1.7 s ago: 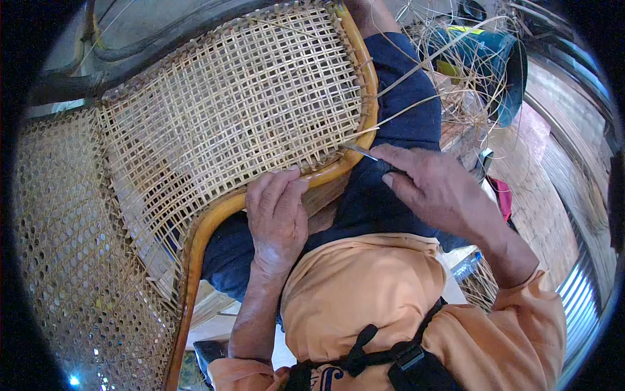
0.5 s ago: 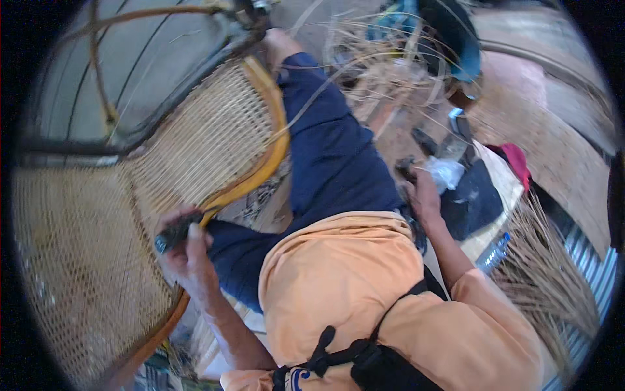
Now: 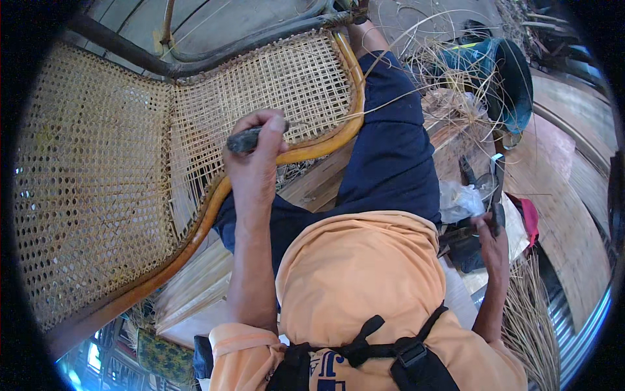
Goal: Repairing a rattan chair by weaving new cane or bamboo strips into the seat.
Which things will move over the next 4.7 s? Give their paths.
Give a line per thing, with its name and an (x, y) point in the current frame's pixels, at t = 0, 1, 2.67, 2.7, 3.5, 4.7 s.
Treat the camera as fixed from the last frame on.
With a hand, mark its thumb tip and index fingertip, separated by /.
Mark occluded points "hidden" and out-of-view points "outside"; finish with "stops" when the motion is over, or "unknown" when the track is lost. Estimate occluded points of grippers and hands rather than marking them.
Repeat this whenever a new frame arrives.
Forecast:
curved blade tool with black wrapped handle: (248, 139) (282, 136) (290, 137) (285, 137) (263, 154) (295, 183)
hammer with black wrapped grip: (497, 210) (411, 86) (415, 86) (413, 86) (393, 91) (416, 148)
short thin cane strip: hidden (372, 103) (371, 98) (370, 97) (348, 103) (380, 106)
left hand: (276, 117)/(277, 116) (311, 121)/(302, 118) (313, 126)/(308, 122) (310, 126)/(305, 121) (283, 139)/(278, 135) (315, 170)/(304, 159)
right hand: (479, 219)/(477, 223) (338, 88)/(344, 83) (359, 94)/(358, 87) (360, 91)/(359, 84) (336, 96)/(340, 92) (376, 157)/(373, 147)

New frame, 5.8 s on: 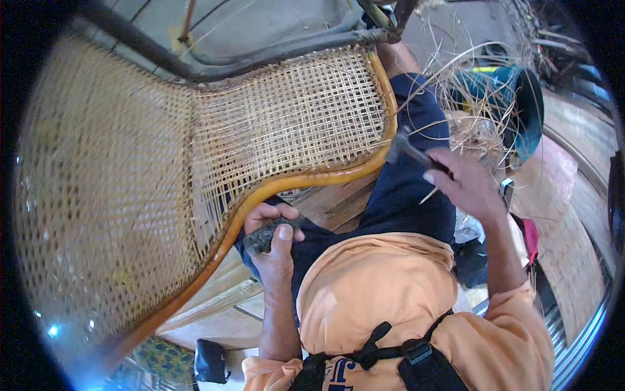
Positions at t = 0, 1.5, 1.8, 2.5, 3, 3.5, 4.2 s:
curved blade tool with black wrapped handle: (266, 236) hidden (139, 345) (137, 323) hidden hidden hidden
hammer with black wrapped grip: (437, 168) hidden (450, 247) (450, 247) (450, 247) (450, 247) hidden
metal shears with black loop handles: hidden hidden hidden hidden (417, 257) (433, 264) (460, 231)
short thin cane strip: (430, 195) hidden (454, 206) (454, 206) (454, 206) (454, 206) (437, 192)
left hand: (289, 227)/(275, 212) (141, 306)/(111, 302) (134, 320)/(141, 309) (143, 302)/(140, 308) (169, 325)/(164, 321) (353, 146)/(342, 143) (375, 122)/(374, 120)
right hand: (430, 176)/(430, 164) (487, 208)/(492, 194) (499, 231)/(498, 225) (449, 244)/(448, 242) (413, 267)/(410, 264) (430, 269)/(433, 261) (450, 209)/(438, 216)

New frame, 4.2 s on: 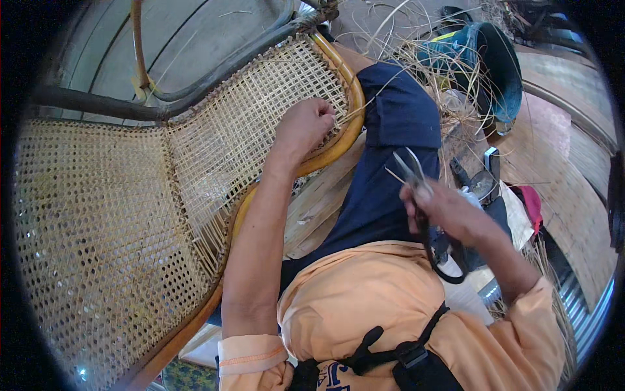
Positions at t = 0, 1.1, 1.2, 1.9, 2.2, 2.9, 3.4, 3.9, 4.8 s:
curved blade tool with black wrapped handle: hidden hidden hidden (303, 140) (301, 140) (295, 137) (294, 146) (294, 154) (294, 151)
metal shears with black loop handles: (430, 215) (412, 163) (421, 175) (424, 191) (424, 191) (423, 181) (427, 180) (400, 167) (389, 167)
short thin cane strip: (398, 178) (398, 167) (398, 169) (395, 188) (392, 187) (390, 184) (395, 182) (386, 174) (371, 162)
left hand: (328, 119)/(329, 117) (335, 114)/(331, 111) (338, 114)/(336, 114) (333, 119)/(329, 126) (336, 119)/(326, 125) (344, 114)/(325, 126) (333, 108)/(325, 122) (324, 103)/(328, 110) (332, 108)/(334, 114)
right hand: (410, 194)/(404, 202) (377, 133)/(394, 160) (395, 152)/(406, 172) (402, 181)/(403, 190) (401, 179)/(401, 188) (405, 166)/(399, 183) (401, 164)/(404, 182) (368, 141)/(382, 164) (363, 135)/(374, 161)

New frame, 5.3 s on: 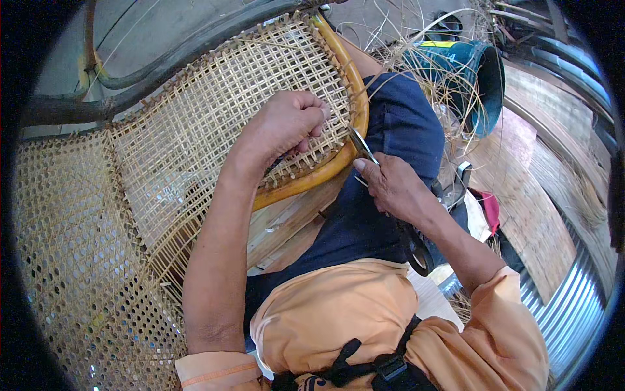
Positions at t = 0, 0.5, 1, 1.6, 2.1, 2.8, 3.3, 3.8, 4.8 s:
curved blade tool with black wrapped handle: (276, 162) hidden hidden hidden (251, 154) (320, 213) (383, 266) (392, 233) (351, 206)
metal shears with black loop handles: (391, 195) (384, 200) (380, 189) (374, 185) (388, 185) (421, 205) (413, 236) stops
left hand: (328, 112)/(326, 123) (334, 130)/(334, 128) (326, 128)/(327, 124) (321, 134)/(319, 131) (340, 128)/(340, 123) (340, 110)/(329, 109) (406, 230)/(411, 240) (397, 211)/(405, 204) (328, 131)/(341, 126)
right hand: (356, 168)/(372, 180) (356, 161)/(368, 179) (362, 161)/(359, 164) (354, 159)/(347, 153) (380, 164)/(369, 157) (421, 203)/(420, 193) (364, 281)/(363, 240) (396, 207)/(373, 213) (358, 176)/(335, 187)

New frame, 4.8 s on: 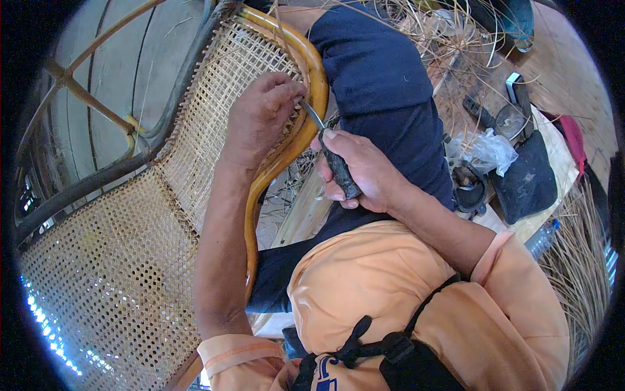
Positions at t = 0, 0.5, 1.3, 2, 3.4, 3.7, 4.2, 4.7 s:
curved blade tool with black wrapped handle: (336, 164) (327, 155) (306, 139) (294, 140) (414, 159) (402, 101) (295, 67) (318, 43)
left hand: (292, 101)/(301, 91) (284, 108)/(295, 95) (288, 93)/(285, 102) (281, 92)/(279, 100) (288, 86)/(282, 97) (268, 87)/(272, 95) (265, 106)/(264, 96) (307, 113)/(292, 100)
right hand: (329, 132)/(315, 150) (316, 142)/(314, 156) (302, 144)/(302, 153) (291, 144)/(297, 148) (415, 137)/(387, 150) (401, 84)/(378, 67) (285, 65)/(282, 51) (303, 53)/(303, 25)

